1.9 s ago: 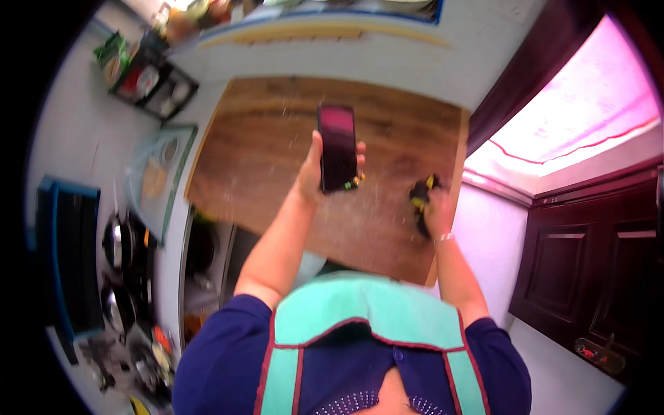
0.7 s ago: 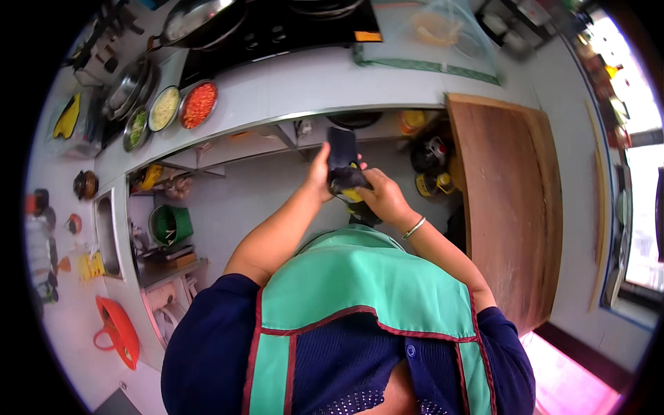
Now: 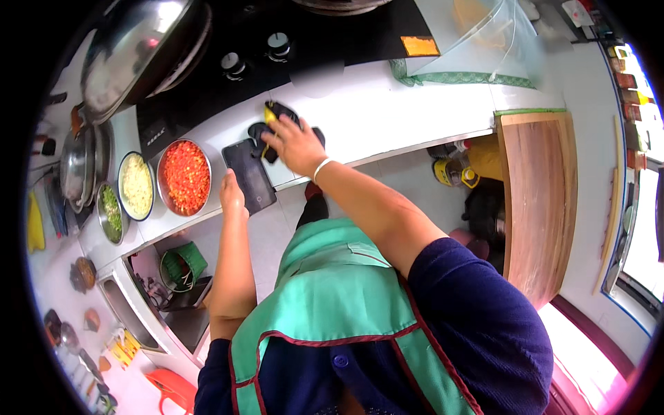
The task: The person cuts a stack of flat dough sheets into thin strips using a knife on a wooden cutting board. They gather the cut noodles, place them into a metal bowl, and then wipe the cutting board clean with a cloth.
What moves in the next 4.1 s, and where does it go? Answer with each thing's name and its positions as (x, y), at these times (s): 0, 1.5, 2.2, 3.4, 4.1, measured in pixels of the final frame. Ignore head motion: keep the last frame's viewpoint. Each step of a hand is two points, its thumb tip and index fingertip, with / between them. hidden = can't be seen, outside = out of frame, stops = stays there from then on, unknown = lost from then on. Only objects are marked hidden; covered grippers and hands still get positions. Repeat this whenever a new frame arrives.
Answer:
black smartphone: (249, 176) hidden hidden (268, 147) (268, 147)
yellow and dark gray cloth: (278, 131) (399, 283) (483, 349) (522, 258) (549, 248)
purple waste bin with liner: hidden (473, 244) (471, 288) (490, 271) (493, 265)
left hand: (228, 168)/(233, 168) (460, 241)/(452, 237) (465, 267)/(460, 265) stops
right hand: (284, 149)/(270, 133) (398, 289)/(403, 283) (484, 354)/(486, 350) (518, 264)/(524, 259) (552, 250)/(554, 246)

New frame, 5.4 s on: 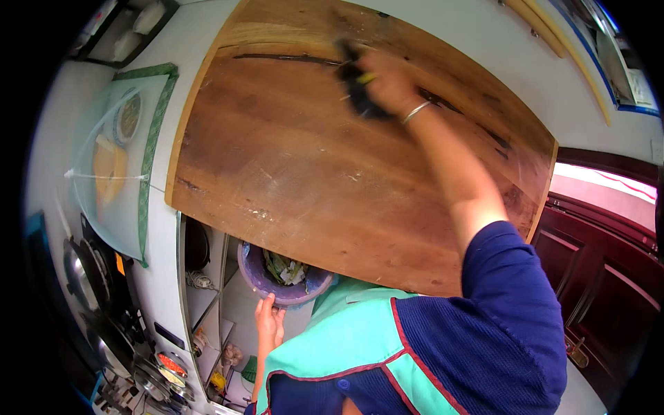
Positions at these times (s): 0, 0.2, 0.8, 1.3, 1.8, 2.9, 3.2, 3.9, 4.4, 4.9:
yellow and dark gray cloth: (358, 83) (244, 250) (475, 162) (354, 35) (204, 261) (219, 68) (180, 254) (200, 232) (263, 315) (290, 346)
purple waste bin with liner: (285, 268) (277, 272) (256, 259) (246, 249) (224, 258) (225, 246) (218, 253) (230, 271) (262, 289) (297, 275)
left hand: (271, 295)/(271, 295) (263, 298)/(264, 296) (242, 284)/(245, 279) (236, 283)/(237, 283) (218, 276)/(223, 274) (217, 281)/(219, 277) (214, 283)/(216, 282) (219, 287)/(222, 283) (251, 307)/(255, 304) (280, 288)/(282, 286)
right hand: (373, 84)/(365, 73) (265, 240)/(252, 237) (489, 169)/(492, 160) (355, 30)/(348, 13) (219, 250)/(200, 247) (226, 66)/(212, 60) (202, 251)/(186, 253) (227, 236)/(219, 233) (268, 303)/(265, 299) (304, 345)/(290, 331)

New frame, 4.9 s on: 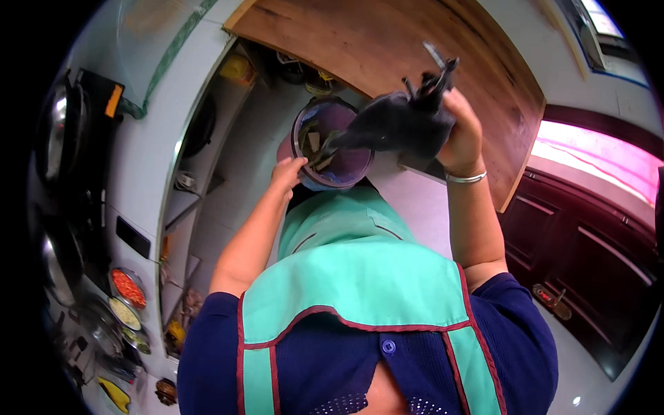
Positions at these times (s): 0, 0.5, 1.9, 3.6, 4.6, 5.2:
yellow and dark gray cloth: (403, 122) (390, 192) (385, 48) outside (482, 56) (311, 2)
purple waste bin with liner: (332, 143) (363, 156) hidden hidden hidden hidden
left hand: (305, 160)/(304, 163) (345, 170)/(346, 173) (344, 51)/(342, 36) outside (464, 49)/(472, 43) (295, 26)/(295, 6)
right hand: (442, 97)/(419, 91) (414, 182)/(406, 180) (428, 106)/(433, 89) outside (465, 54)/(472, 48) (305, 23)/(307, 6)

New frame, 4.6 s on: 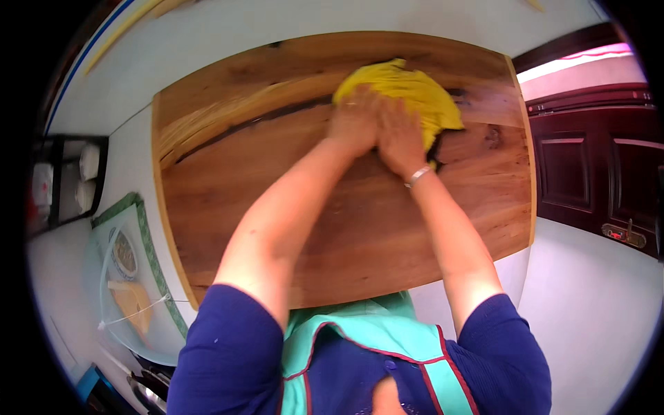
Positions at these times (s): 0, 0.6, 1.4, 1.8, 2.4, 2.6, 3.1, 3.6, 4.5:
yellow and dark gray cloth: (399, 104) (214, 237) (471, 232) (242, 244) (165, 209) (105, 186) (145, 126) (160, 201) (227, 351)
left hand: (374, 119)/(376, 96) (228, 261)/(210, 245) (450, 257)/(457, 235) (236, 271)/(219, 253) (147, 210)/(148, 205) (99, 196)/(96, 191) (149, 130)/(145, 124) (168, 224)/(163, 207) (238, 369)/(227, 359)
right hand: (380, 127)/(381, 104) (232, 270)/(216, 251) (444, 260)/(456, 240) (243, 276)/(228, 260) (158, 189)/(156, 186) (101, 174)/(101, 173) (153, 132)/(148, 122) (174, 220)/(173, 209) (242, 362)/(236, 356)

